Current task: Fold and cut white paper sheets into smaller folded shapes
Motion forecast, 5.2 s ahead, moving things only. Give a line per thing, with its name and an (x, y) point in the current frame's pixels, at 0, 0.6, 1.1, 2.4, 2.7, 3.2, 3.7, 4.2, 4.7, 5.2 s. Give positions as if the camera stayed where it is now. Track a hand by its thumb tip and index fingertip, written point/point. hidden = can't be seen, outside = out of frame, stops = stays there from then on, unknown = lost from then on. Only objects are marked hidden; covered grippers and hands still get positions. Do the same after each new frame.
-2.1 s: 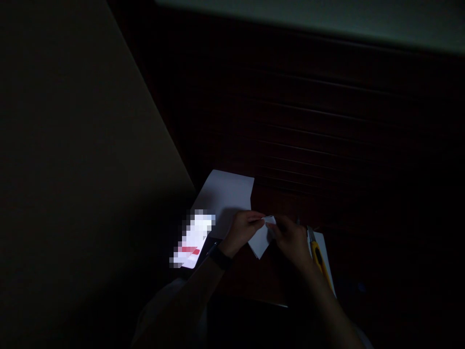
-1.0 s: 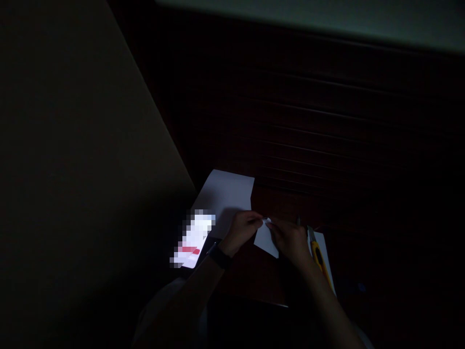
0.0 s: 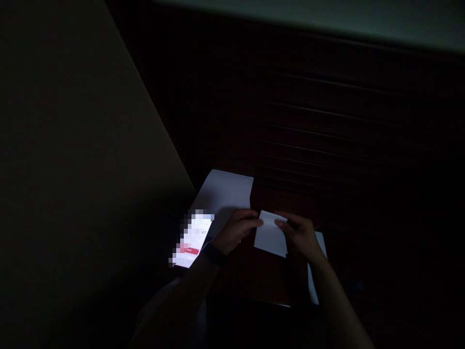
small folded white paper: (271, 234) (274, 244) (276, 246) (274, 232) (270, 232) (271, 234) (271, 236) (268, 238) (265, 248) (265, 251)
left hand: (263, 222)/(263, 220) (266, 230)/(266, 229) (267, 232)/(272, 227) (267, 222)/(267, 218) (266, 220)/(266, 215) (263, 222)/(265, 216) (263, 222)/(264, 221) (266, 223)/(265, 225) (271, 231)/(263, 240) (271, 234)/(264, 241)
right hand: (279, 221)/(276, 214) (282, 230)/(278, 216) (283, 232)/(279, 221) (282, 223)/(279, 219) (281, 224)/(280, 214) (281, 227)/(279, 212) (281, 228)/(277, 216) (280, 229)/(276, 217) (270, 229)/(268, 225) (271, 229)/(269, 227)

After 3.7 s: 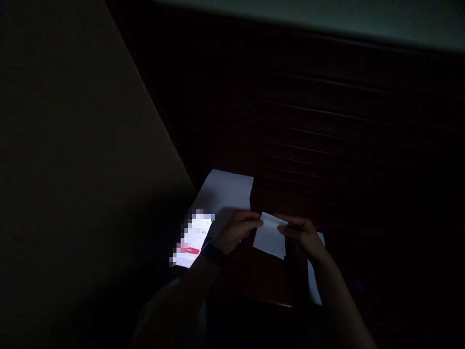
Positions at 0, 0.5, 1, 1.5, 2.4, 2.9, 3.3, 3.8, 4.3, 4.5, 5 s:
small folded white paper: (271, 236) (269, 238) (265, 248) (266, 251) (265, 253) (264, 254) (264, 253) (263, 250) (262, 259) (261, 258) (262, 255)
left hand: (263, 222)/(264, 221) (266, 223)/(265, 225) (271, 231)/(263, 240) (271, 234)/(264, 240) (270, 235)/(267, 240) (270, 235)/(268, 237) (270, 232)/(264, 237) (268, 230)/(263, 234) (271, 227)/(272, 232) (271, 227)/(269, 234) (268, 222)/(267, 229)
right hand: (281, 228)/(277, 216) (280, 229)/(276, 217) (270, 229)/(268, 225) (271, 229)/(269, 227) (271, 227)/(271, 228) (271, 228)/(271, 230) (273, 227)/(273, 233) (274, 227)/(274, 234) (271, 233)/(270, 240) (271, 233)/(270, 240) (277, 232)/(279, 241)

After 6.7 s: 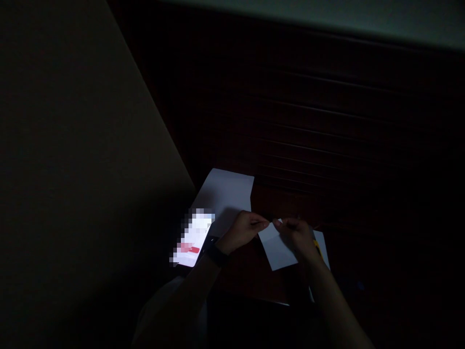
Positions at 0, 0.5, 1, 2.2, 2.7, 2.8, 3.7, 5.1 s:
small folded white paper: (278, 246) (284, 246) (295, 240) (272, 231) (274, 229) (273, 229) (271, 238) (267, 225)
left hand: (269, 223)/(272, 226) (272, 228)/(273, 231) (264, 222)/(265, 224) (265, 216)/(266, 214) (270, 227)/(268, 212) (270, 227)/(268, 215) (267, 218)/(265, 225) (263, 212)/(260, 203)
right hand: (278, 221)/(277, 228) (282, 222)/(283, 229) (295, 217)/(296, 222) (289, 222)/(281, 218) (278, 225)/(279, 212) (279, 225)/(278, 215) (281, 220)/(278, 229) (277, 239)/(269, 227)

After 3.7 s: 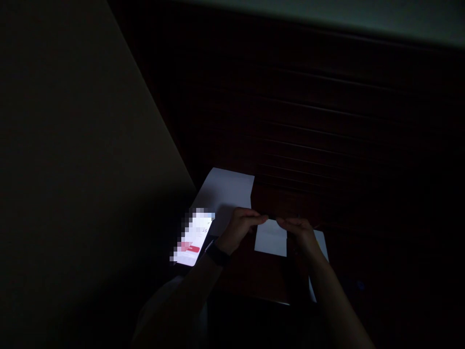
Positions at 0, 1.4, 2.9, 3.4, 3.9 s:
small folded white paper: (271, 238) (267, 225) (269, 222) stops
left hand: (267, 218)/(265, 225) (263, 211)/(261, 202) (271, 230)/(272, 219) (272, 226)/(274, 220) (273, 227)/(275, 222)
right hand: (281, 220)/(278, 228) (277, 238)/(269, 227) (279, 217)/(280, 209) (278, 216)/(276, 211) (278, 216)/(276, 211)

